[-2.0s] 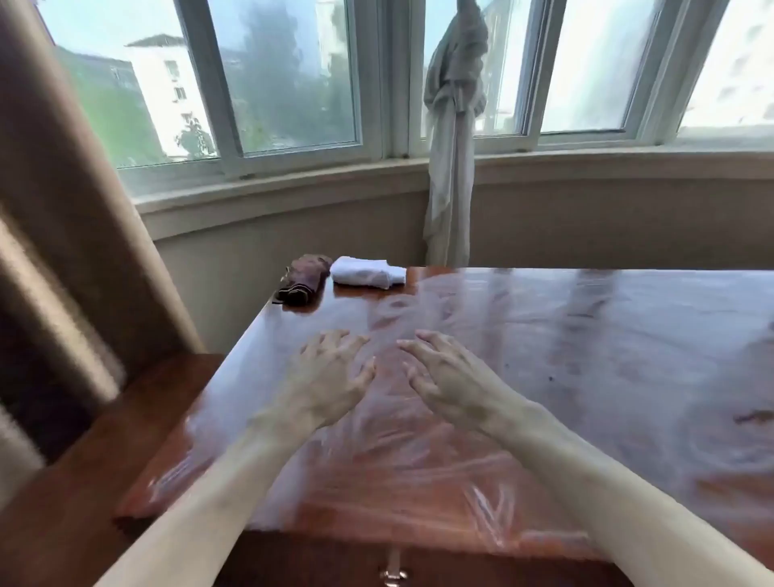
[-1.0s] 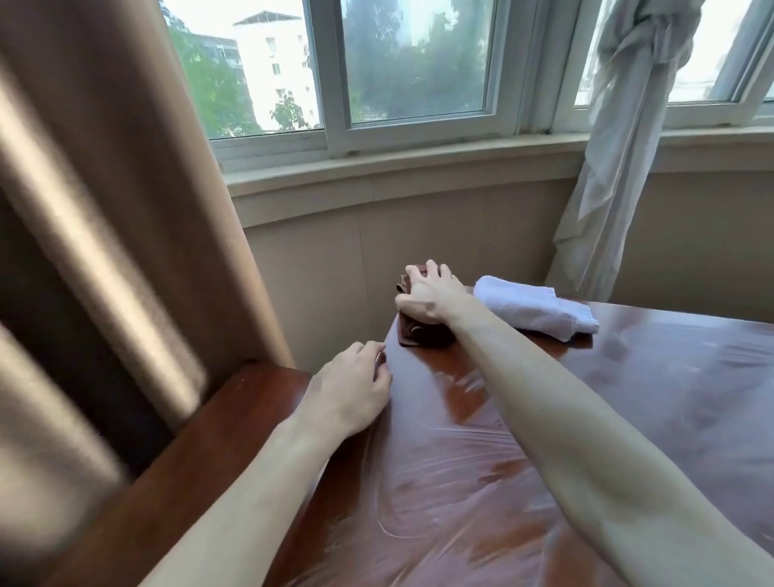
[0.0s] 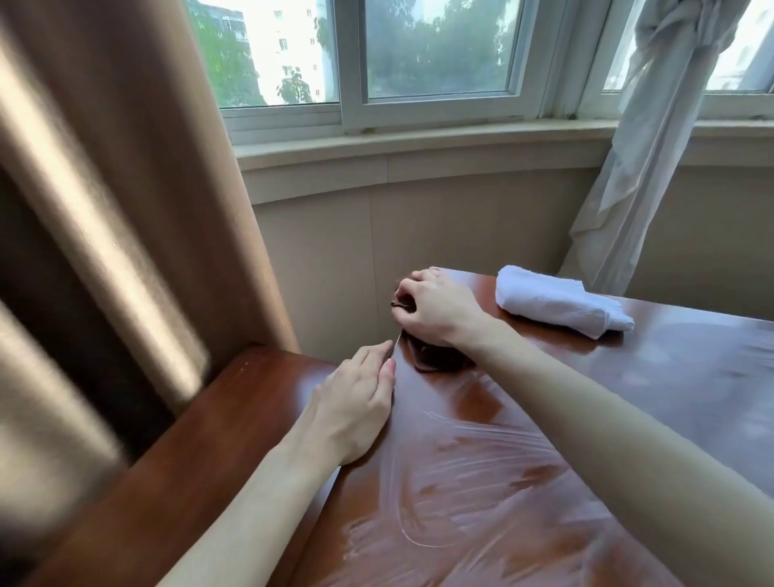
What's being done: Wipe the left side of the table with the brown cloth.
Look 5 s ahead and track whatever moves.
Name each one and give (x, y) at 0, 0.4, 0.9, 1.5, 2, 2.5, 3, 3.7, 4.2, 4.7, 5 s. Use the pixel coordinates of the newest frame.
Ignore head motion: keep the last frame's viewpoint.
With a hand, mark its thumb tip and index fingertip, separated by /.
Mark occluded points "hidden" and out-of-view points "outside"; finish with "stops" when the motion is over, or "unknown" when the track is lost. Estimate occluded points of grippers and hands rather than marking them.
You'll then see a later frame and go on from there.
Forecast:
brown cloth: (433, 335) (428, 327) outside outside outside outside (423, 385) (459, 411) (460, 359) (448, 415) outside
left hand: (387, 357)/(392, 334) (378, 359)/(376, 352) (242, 485)/(270, 489) outside outside outside/(222, 574) (395, 419)/(390, 380) (404, 396)/(400, 360) (402, 399)/(394, 362) (374, 391)/(371, 365) (311, 526)/(322, 467)
right hand: (394, 307)/(399, 302) (407, 301)/(398, 296) outside (281, 584)/(264, 531) outside outside (401, 350)/(388, 327) (435, 374)/(426, 339) (438, 325)/(431, 312) (422, 380)/(402, 347) outside

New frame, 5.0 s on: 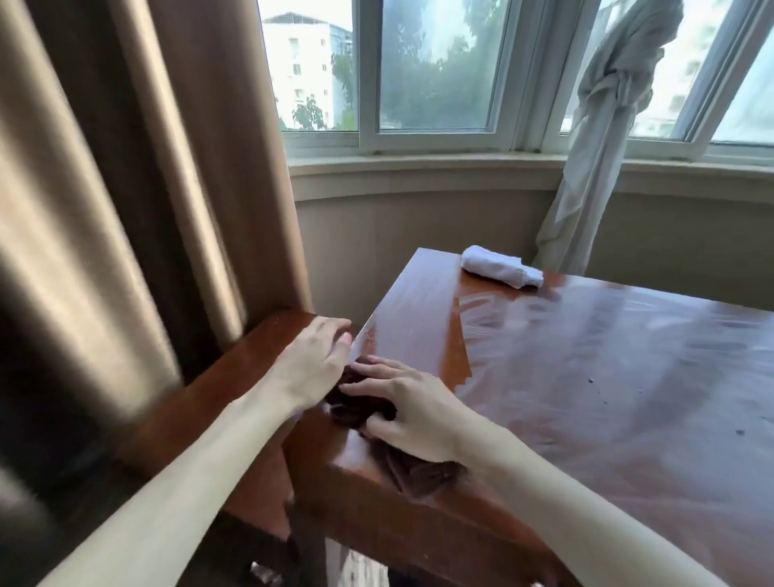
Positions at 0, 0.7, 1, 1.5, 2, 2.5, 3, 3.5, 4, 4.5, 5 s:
brown cloth: (393, 432) (411, 426) (425, 409) (462, 325) (462, 336) (474, 320) (450, 394) (470, 415) (414, 434) (415, 458) (491, 440)
left hand: (347, 332)/(349, 323) (290, 469)/(288, 428) (327, 423)/(320, 394) (395, 335)/(385, 318) (398, 335)/(384, 314) (400, 336)/(386, 315) (362, 340)/(363, 320) (351, 476)/(325, 392) (345, 497)/(320, 389) (369, 496)/(335, 368) (366, 420)/(352, 384)
right hand: (374, 419)/(340, 387) (389, 407)/(375, 384) (400, 385)/(393, 351) (450, 305)/(442, 289) (449, 314)/(441, 297) (461, 300)/(459, 296) (435, 373)/(407, 350) (455, 388)/(439, 362) (396, 403)/(387, 378) (395, 441)/(356, 411) (477, 406)/(466, 375)

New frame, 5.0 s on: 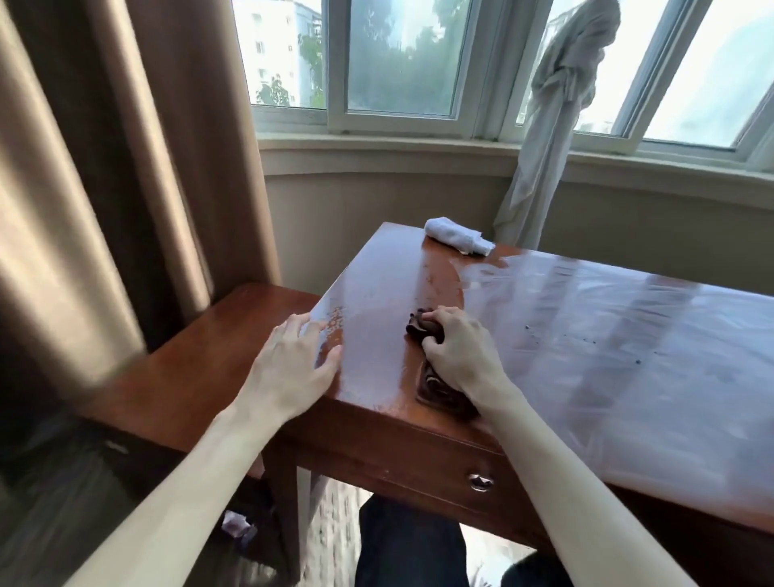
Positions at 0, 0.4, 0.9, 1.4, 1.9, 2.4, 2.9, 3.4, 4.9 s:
brown cloth: (441, 367) (439, 353) (457, 298) (460, 291) (447, 341) (431, 267) (439, 331) (442, 269) (432, 297)
left hand: (336, 347)/(324, 321) (358, 323)/(341, 301) (379, 298)/(367, 280) (379, 298)/(374, 283) (379, 302)/(373, 284) (380, 298)/(375, 277) (381, 299)/(375, 282) stops
right hand: (430, 338)/(422, 316) (424, 327)/(413, 308) (448, 277)/(441, 265) (444, 275)/(435, 260) (422, 324)/(405, 298) (416, 250)/(416, 242) (422, 312)/(407, 288) (427, 252)/(424, 248) (416, 276)/(412, 263)

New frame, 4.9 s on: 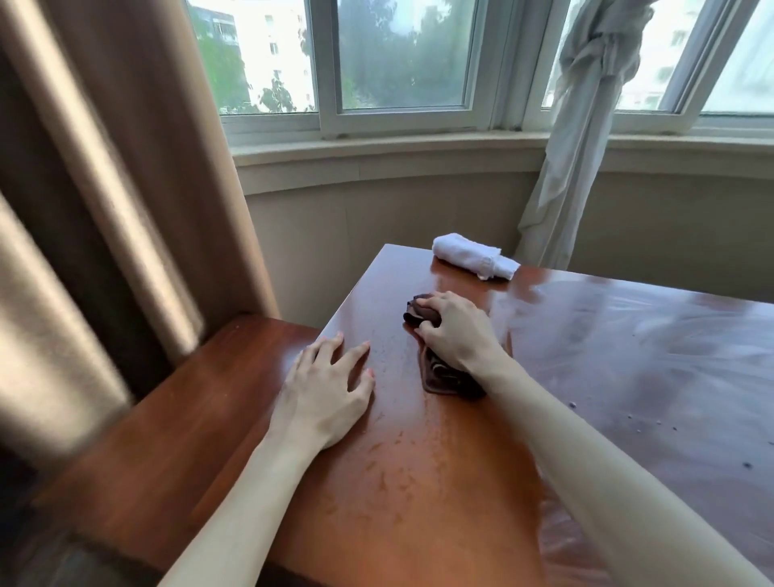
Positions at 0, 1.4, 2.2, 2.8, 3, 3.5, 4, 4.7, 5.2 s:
brown cloth: (444, 351) (414, 466) (452, 441) (512, 368) (511, 352) (505, 337) (473, 314) (505, 308) (504, 292)
rolled white towel: (473, 257) (473, 257) (473, 257) (473, 257) (473, 257) (426, 245) (400, 249) (408, 264) (412, 264)
left hand: (367, 370)/(365, 340) (348, 375)/(355, 350) (276, 457)/(278, 414) (429, 318)/(436, 292) (450, 273)/(471, 240) (414, 245)/(421, 237) (394, 252)/(392, 249) (397, 264)/(409, 254) (402, 274)/(421, 263)
right hand: (421, 325)/(416, 306) (384, 430)/(357, 390) (435, 404)/(417, 376) (495, 332)/(482, 309) (498, 315)/(486, 294) (493, 302)/(482, 285) (458, 290)/(442, 275) (489, 289)/(467, 277) (485, 276)/(478, 259)

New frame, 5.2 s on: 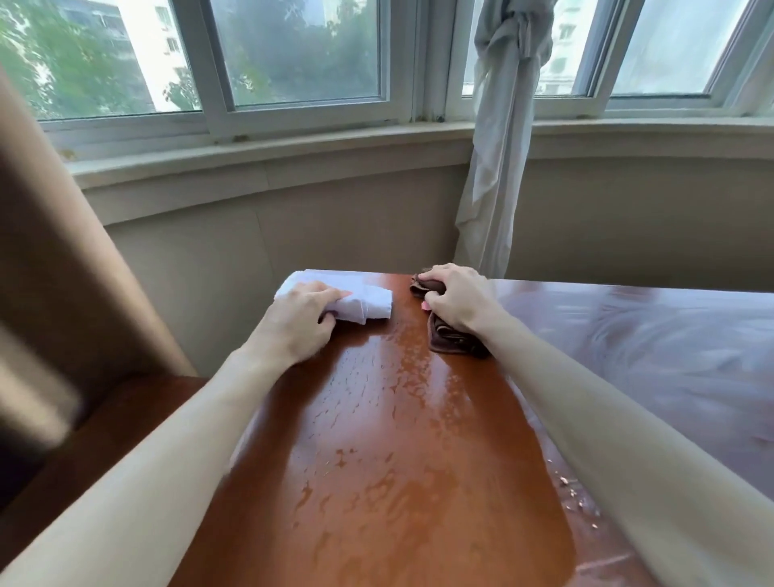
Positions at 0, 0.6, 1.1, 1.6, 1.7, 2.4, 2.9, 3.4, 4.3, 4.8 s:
brown cloth: (451, 317) (480, 547) (457, 319) (474, 431) (485, 498) (508, 360) outside outside outside outside
left hand: (323, 314)/(347, 295) (283, 428)/(273, 385) (309, 459)/(287, 403) (308, 460)/(287, 405) (306, 464)/(282, 407) (312, 458)/(293, 407) (363, 576)/(343, 493) outside outside outside
right hand: (426, 301)/(416, 280) (431, 511)/(400, 450) (444, 298)/(433, 286) (449, 400)/(440, 363) (453, 457)/(438, 402) (492, 328)/(479, 310) outside outside outside outside

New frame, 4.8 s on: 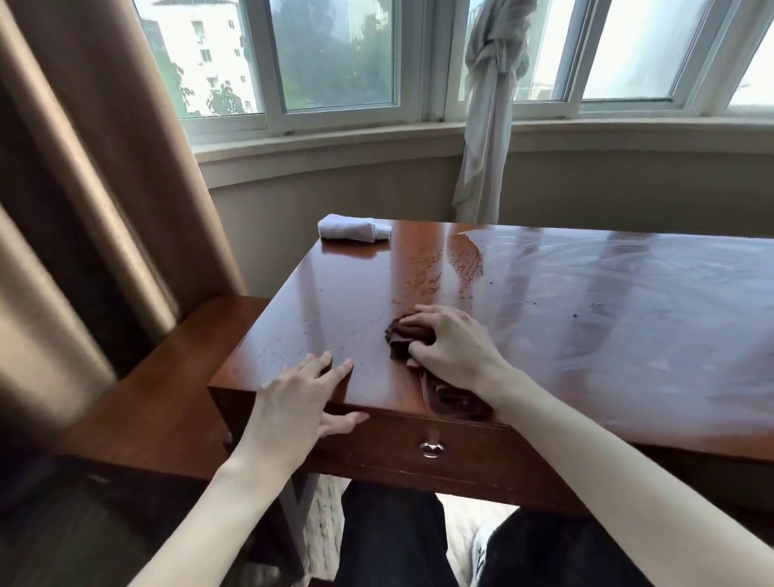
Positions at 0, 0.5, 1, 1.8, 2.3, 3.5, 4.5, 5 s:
brown cloth: (440, 370) (440, 376) (473, 279) (468, 302) (491, 266) (494, 275) (488, 318) (460, 240)
left hand: (362, 437)/(341, 382) (411, 361)/(388, 323) (417, 287)/(404, 270) (426, 281)/(410, 262) (426, 280)/(411, 262) (421, 281)/(410, 263) stops
right hand: (414, 345)/(399, 320) (416, 347)/(396, 326) (460, 258)/(451, 249) (451, 283)/(441, 264) (476, 251)/(468, 240) (480, 256)/(474, 243) (469, 295)/(456, 276) (447, 231)/(445, 222)

